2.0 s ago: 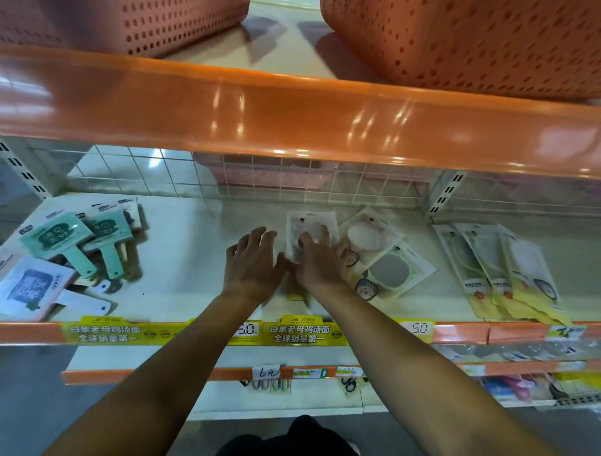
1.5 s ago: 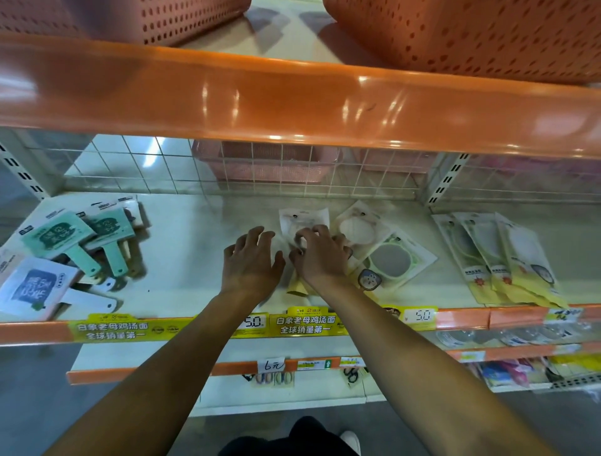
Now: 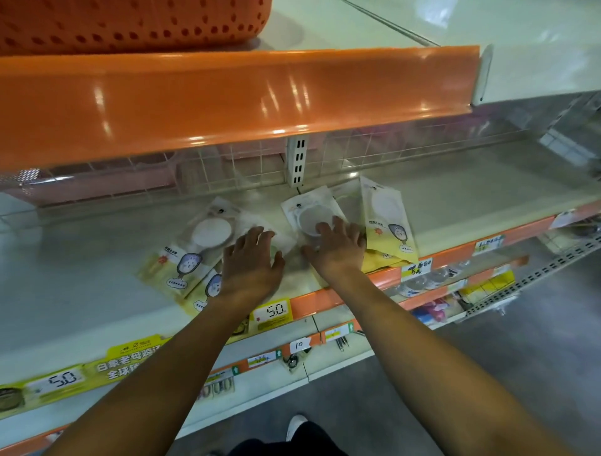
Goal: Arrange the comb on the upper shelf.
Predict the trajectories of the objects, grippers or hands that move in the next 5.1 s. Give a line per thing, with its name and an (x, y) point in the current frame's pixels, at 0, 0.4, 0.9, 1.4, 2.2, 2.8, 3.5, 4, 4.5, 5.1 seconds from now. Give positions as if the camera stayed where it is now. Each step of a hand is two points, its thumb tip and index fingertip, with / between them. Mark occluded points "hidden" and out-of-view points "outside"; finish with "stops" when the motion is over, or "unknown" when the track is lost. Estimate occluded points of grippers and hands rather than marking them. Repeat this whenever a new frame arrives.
pink round hand mirror in yellow packet: (197, 249) (197, 249) (197, 249) (197, 249) (177, 260) (148, 262) (148, 256) (250, 230) (352, 222) (371, 216)
left hand: (279, 252)/(271, 233) (263, 253)/(253, 232) (206, 268)/(194, 244) (164, 279)/(150, 256) (148, 272)/(136, 250) (109, 275)/(99, 254) (110, 280)/(102, 256) (213, 254)/(207, 232) (312, 240)/(306, 216) (329, 236)/(322, 215)
right hand: (305, 245)/(318, 225) (290, 238)/(301, 217) (234, 251)/(246, 225) (193, 260)/(206, 235) (154, 268)/(178, 255) (125, 278)/(143, 248) (139, 265)/(149, 247) (238, 238)/(249, 222) (333, 226)/(343, 213) (349, 222)/(364, 210)

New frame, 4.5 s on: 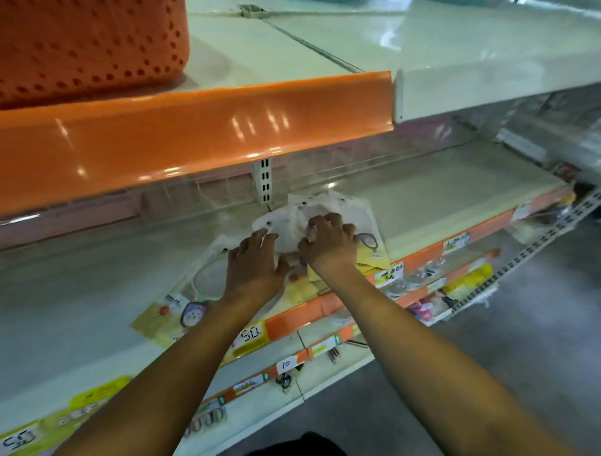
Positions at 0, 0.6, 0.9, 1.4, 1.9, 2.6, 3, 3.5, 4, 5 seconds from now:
pink round hand mirror in yellow packet: (321, 235) (340, 228) (349, 227) stops
green round hand mirror in yellow packet: (201, 295) (201, 295) (201, 295) (201, 295) (201, 295) (201, 298) (180, 299) (181, 298) (236, 260) (311, 245)
left hand: (283, 257)/(275, 234) (300, 251)/(292, 231) (303, 252)/(295, 233) (281, 258)/(273, 236) (188, 279)/(177, 258) (157, 286)/(146, 267) (139, 287)/(128, 267) (139, 294)/(127, 274) (194, 274)/(186, 253) (249, 260)/(240, 241)
right hand: (303, 241)/(312, 227) (319, 235)/(333, 221) (329, 232)/(342, 219) (304, 234)/(319, 217) (210, 260)/(227, 234) (167, 286)/(198, 264) (149, 297)/(178, 256) (165, 298)/(178, 277) (221, 260)/(235, 247) (281, 244)/(298, 220)

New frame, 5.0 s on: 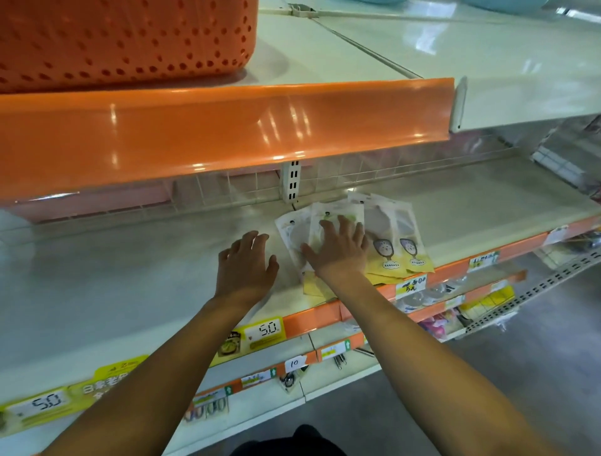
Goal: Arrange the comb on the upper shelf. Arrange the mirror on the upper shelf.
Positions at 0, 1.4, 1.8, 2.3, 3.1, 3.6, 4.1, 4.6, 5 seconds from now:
lavender-blue square hand mirror: hidden outside outside outside outside outside outside (5, 295) (75, 290)
left hand: (272, 256)/(264, 236) outside outside outside outside outside outside outside outside
right hand: (304, 244)/(323, 222) outside outside outside outside outside outside outside (31, 303)/(66, 284)

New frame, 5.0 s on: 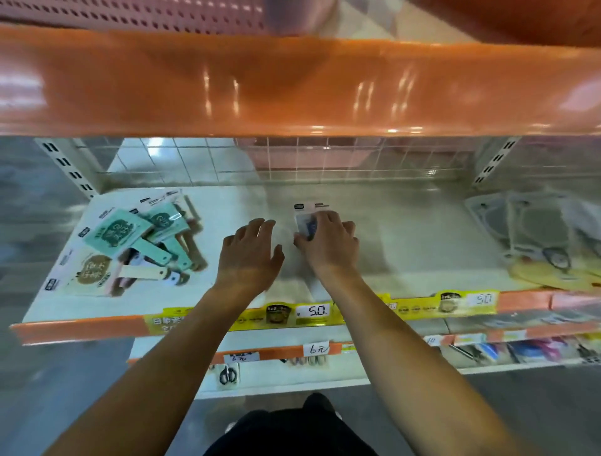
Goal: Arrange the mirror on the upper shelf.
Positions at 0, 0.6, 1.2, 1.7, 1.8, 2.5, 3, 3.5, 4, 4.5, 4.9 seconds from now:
lavender-blue square hand mirror: (315, 228) (300, 241) (304, 245) stops
mint green square hand mirror: (120, 234) (120, 234) (120, 234) (120, 234) (120, 234) (120, 234) (120, 234) (120, 234) (118, 235) (143, 225) (231, 222)
left hand: (278, 246)/(270, 221) (262, 252)/(251, 227) (297, 254)/(294, 238) (298, 252)/(303, 245) (298, 254)/(304, 247) (291, 263)/(295, 237) (165, 277)/(145, 254) (99, 282)/(74, 265) (73, 281)/(52, 259) (100, 273)/(83, 249) (190, 246)/(182, 223)
right hand: (297, 232)/(314, 222) (279, 240)/(299, 230) (316, 254)/(309, 239) (315, 255)/(309, 246) (318, 261)/(310, 249) (311, 255)/(304, 239) (184, 264)/(185, 230) (117, 267)/(121, 233) (99, 257)/(109, 225) (122, 247)/(140, 220) (210, 239)/(235, 220)

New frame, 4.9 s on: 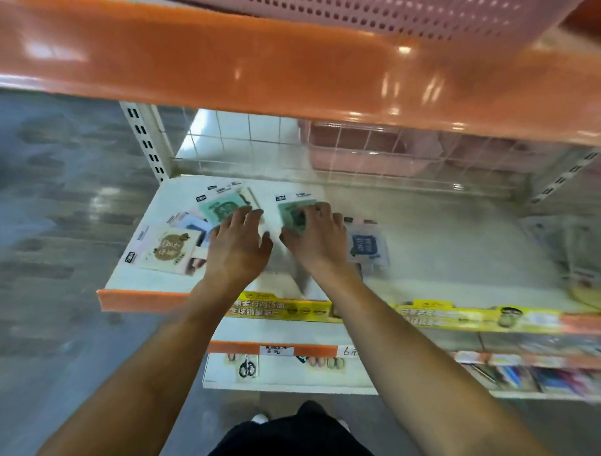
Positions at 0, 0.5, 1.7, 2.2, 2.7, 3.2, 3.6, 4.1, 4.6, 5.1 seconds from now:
mint green square hand mirror: (299, 216) (311, 232) (320, 241) stops
left hand: (266, 235)/(258, 212) (278, 238)/(272, 217) (333, 246)/(328, 238) (337, 251)/(334, 240) (336, 250)/(334, 239) (335, 251)/(334, 241) (335, 253)/(334, 240) (336, 256)/(339, 244) (334, 259)/(338, 248) (295, 240)/(287, 222)
right hand: (283, 230)/(304, 215) (290, 237)/(315, 232) (355, 241)/(355, 228) (355, 241)/(354, 228) (351, 238)/(352, 226) (352, 239)/(353, 228) (355, 245)/(353, 227) (355, 249)/(352, 235) (354, 250)/(352, 239) (314, 241)/(318, 220)

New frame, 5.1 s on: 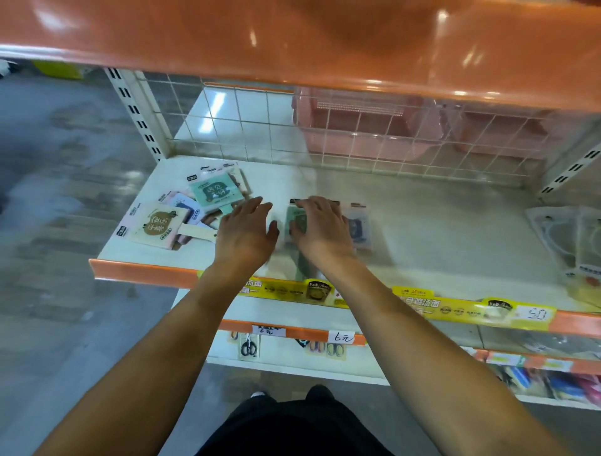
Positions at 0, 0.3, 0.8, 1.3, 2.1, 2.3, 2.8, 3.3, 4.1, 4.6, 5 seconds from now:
mint green square hand mirror: (217, 193) (217, 193) (210, 192) (212, 193) (317, 200) (355, 208) (391, 228) (393, 228) (387, 233) (386, 233) (371, 231)
left hand: (273, 220)/(268, 202) (208, 223)/(197, 202) (178, 214)/(161, 194) (179, 208)/(166, 190) (284, 210)/(277, 189) (318, 217)/(314, 194) (349, 225)/(342, 203) (349, 229)/(345, 213) (350, 234)/(346, 225) (346, 234)/(344, 224) (332, 232)/(330, 222)
right hand: (293, 222)/(299, 202) (232, 223)/(240, 203) (199, 212)/(210, 187) (195, 209)/(207, 190) (300, 213)/(315, 195) (338, 223)/(354, 205) (373, 238)/(387, 225) (392, 230)/(388, 218) (381, 235)/(378, 225) (363, 236)/(368, 226) (348, 235)/(355, 226)

